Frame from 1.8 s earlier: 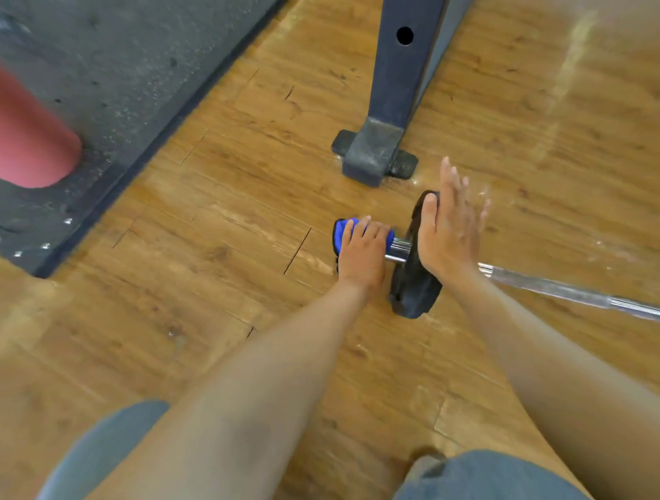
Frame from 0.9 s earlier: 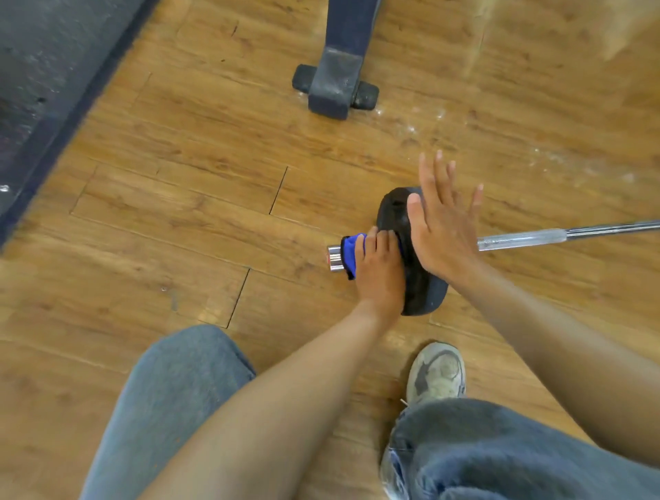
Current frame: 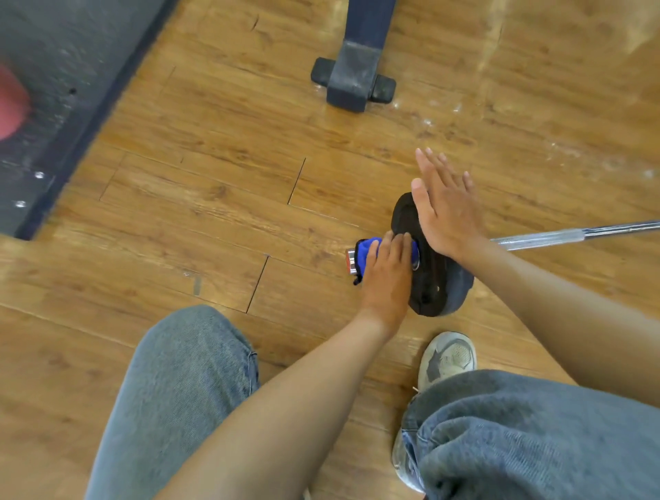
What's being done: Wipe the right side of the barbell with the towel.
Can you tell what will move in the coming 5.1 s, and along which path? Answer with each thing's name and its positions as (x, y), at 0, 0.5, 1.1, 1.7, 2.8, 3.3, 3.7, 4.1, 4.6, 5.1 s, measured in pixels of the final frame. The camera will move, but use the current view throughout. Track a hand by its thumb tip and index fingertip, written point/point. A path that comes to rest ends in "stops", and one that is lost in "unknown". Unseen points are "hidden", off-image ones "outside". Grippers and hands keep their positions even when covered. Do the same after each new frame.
blue towel with black trim: (375, 253) (345, 217) (365, 147) (370, 114) (351, 69) (378, 60) (380, 53) (377, 45) (361, 49) (372, 64)
chrome barbell with black plates: (510, 243) (498, 205) (492, 142) (503, 114) (438, 77) (490, 58) (522, 54) (417, 69) (418, 61) (484, 59)
left hand: (395, 267)/(399, 230) (360, 232)/(367, 196) (388, 167)/(392, 130) (386, 131)/(393, 101) (352, 87)/(363, 43) (391, 76)/(398, 39) (391, 74)/(404, 33) (379, 69)/(396, 23) (371, 71)/(378, 20) (390, 88)/(400, 52)
right hand: (421, 179)/(422, 152) (427, 184)/(433, 148) (413, 96)/(424, 64) (399, 30)/(410, 23) outside outside outside outside outside outside

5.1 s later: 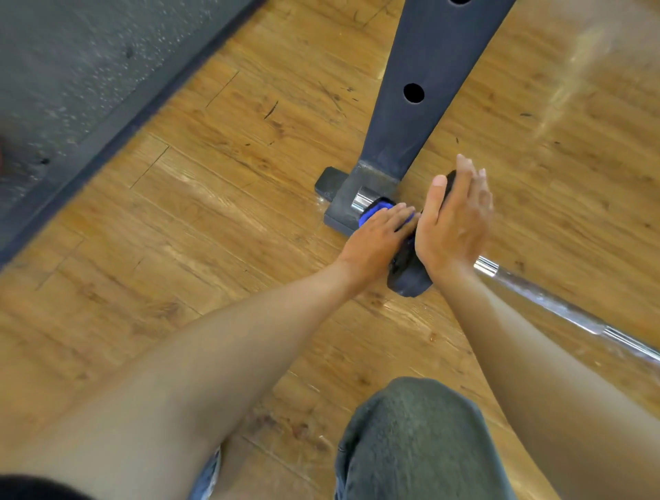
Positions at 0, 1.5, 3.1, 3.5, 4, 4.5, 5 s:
blue towel with black trim: (377, 213) (386, 284) (450, 267) (458, 279) (469, 294) (493, 304) (462, 294)
chrome barbell with black plates: (510, 280) (531, 397) (591, 385) (589, 373) (600, 387) (625, 403) (616, 405)
left hand: (394, 244)/(414, 210) (346, 287)/(397, 253) (452, 288)/(455, 242) (451, 283)/(456, 241) (446, 295)/(455, 257) stops
right hand: (446, 179)/(463, 161) (436, 290)/(453, 245) (453, 299)/(451, 257) unknown

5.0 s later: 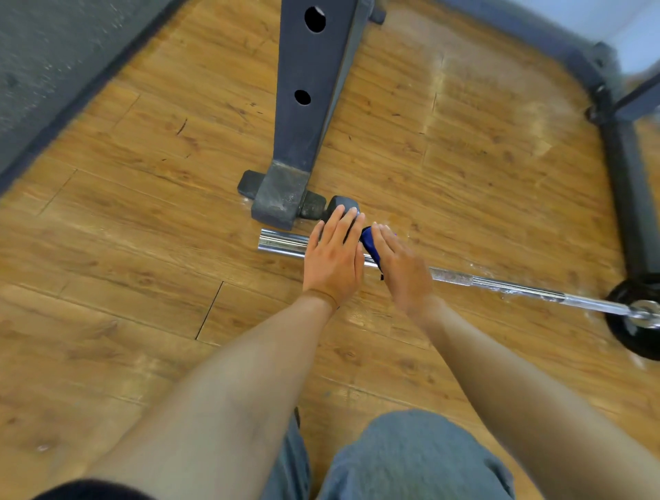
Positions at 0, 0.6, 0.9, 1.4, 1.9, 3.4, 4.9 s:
blue towel with black trim: (370, 242) (364, 235) (374, 252) (363, 253) (369, 217) (362, 188) (364, 175)
chrome barbell with black plates: (469, 279) (459, 268) (459, 272) (454, 275) (449, 260) (457, 225) (454, 219)
left hand: (356, 242)/(355, 215) (361, 221)/(357, 198) (357, 230)/(356, 205) (356, 231)/(354, 205) (358, 217)/(355, 187) (351, 166)/(361, 152) (361, 156)/(361, 132)
right hand: (393, 279)/(378, 233) (371, 263)/(366, 230) (387, 270)/(386, 241) (374, 272)/(369, 245) (372, 228)/(376, 211) (356, 209)/(360, 188) (359, 199)/(367, 171)

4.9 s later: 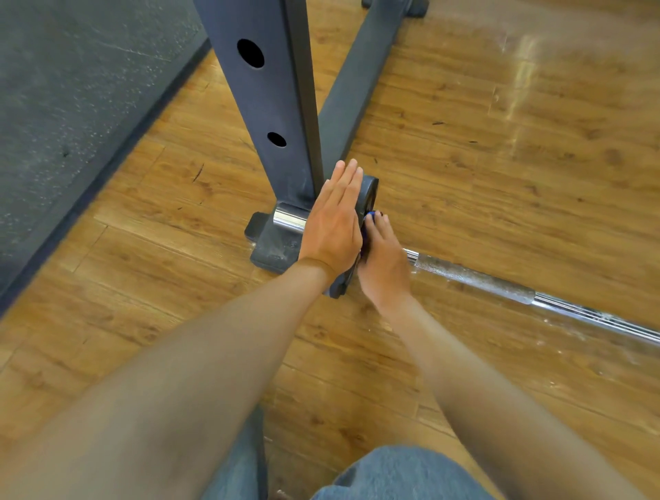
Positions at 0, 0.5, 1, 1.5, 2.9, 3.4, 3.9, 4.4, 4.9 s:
blue towel with black trim: (372, 216) (376, 215) (369, 222) (368, 233) (345, 319) (337, 372) (338, 373) (338, 378) (330, 422)
chrome barbell with black plates: (490, 285) (486, 280) (486, 280) (473, 296) (460, 407) (475, 461) (468, 479) (478, 483) outside
left hand: (348, 204)/(354, 170) (355, 201)/(357, 166) (351, 203)/(358, 170) (335, 246)/(347, 213) (324, 338)/(318, 294) (312, 419)/(313, 368) (281, 382)/(286, 316) (305, 429)/(307, 379) outside/(281, 451)
right hand: (367, 246)/(375, 211) (365, 250)/(372, 217) (367, 241)/(375, 213) (355, 263)/(362, 239) (330, 364)/(332, 325) (334, 383)/(330, 343) (340, 408)/(330, 363) (340, 405)/(332, 366) (341, 431)/(325, 425)

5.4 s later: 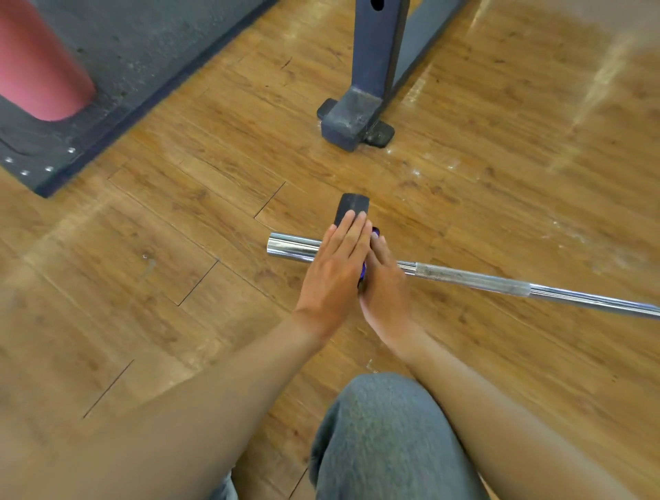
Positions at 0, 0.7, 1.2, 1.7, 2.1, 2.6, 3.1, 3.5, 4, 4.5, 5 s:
blue towel with black trim: (369, 256) (399, 247) (398, 214) (402, 186) (410, 197) (415, 212) (394, 243) (396, 272) (391, 328) (391, 341) (394, 299)
chrome barbell with black plates: (485, 281) (503, 271) (502, 232) (498, 208) (499, 213) (496, 232) (499, 274) (488, 312) (480, 389) (481, 411) (483, 362)
left hand: (349, 255)/(360, 222) (344, 215)/(364, 171) (397, 174)/(379, 133) (398, 132)/(380, 110) (390, 152)/(375, 125) (380, 192)/(361, 155) (374, 225)/(364, 177) (366, 295)/(341, 240) (365, 364)/(357, 308) (365, 391)/(359, 334) (365, 332)/(354, 280)
right hand: (359, 272)/(361, 239) (414, 274)/(404, 237) (412, 225)/(412, 193) (419, 208)/(415, 177) (423, 210)/(415, 192) (431, 226)/(417, 212) (401, 255)/(402, 224) (406, 290)/(400, 258) (403, 348)/(392, 315) (386, 361)/(378, 328) (394, 313)/(385, 284)

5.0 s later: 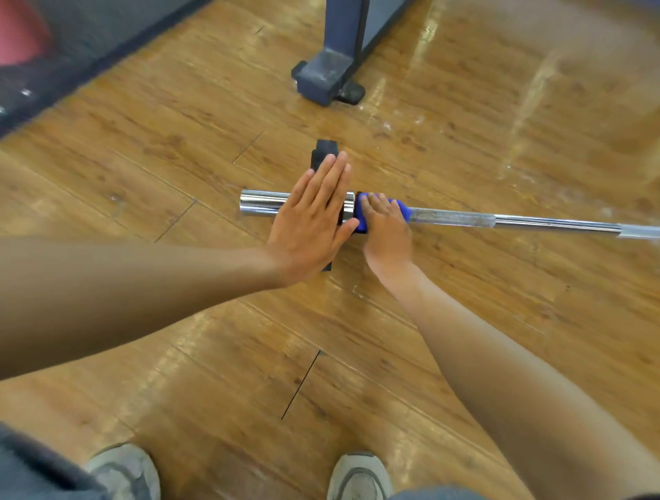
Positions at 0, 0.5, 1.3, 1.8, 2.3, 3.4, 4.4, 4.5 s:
blue towel with black trim: (377, 210) (389, 177) (382, 121) (396, 109) (413, 104) (434, 108) (457, 118) (432, 112)
chrome barbell with black plates: (464, 219) (459, 178) (456, 117) (459, 97) (469, 85) (479, 128) (492, 130) (487, 132)
left hand: (356, 212)/(345, 161) (361, 156)/(346, 112) (365, 77)/(346, 45) (389, 30)/(369, 7) (399, 12)/outside (404, 79)/(391, 92) (403, 78)/(379, 104) (402, 83)/(380, 102)
right hand: (378, 224)/(368, 198) (390, 182)/(383, 161) (392, 126)/(385, 110) (410, 120)/(402, 95) (418, 118)/(408, 93) (421, 116)/(425, 100) (446, 130)/(440, 112) (426, 126)/(419, 106)

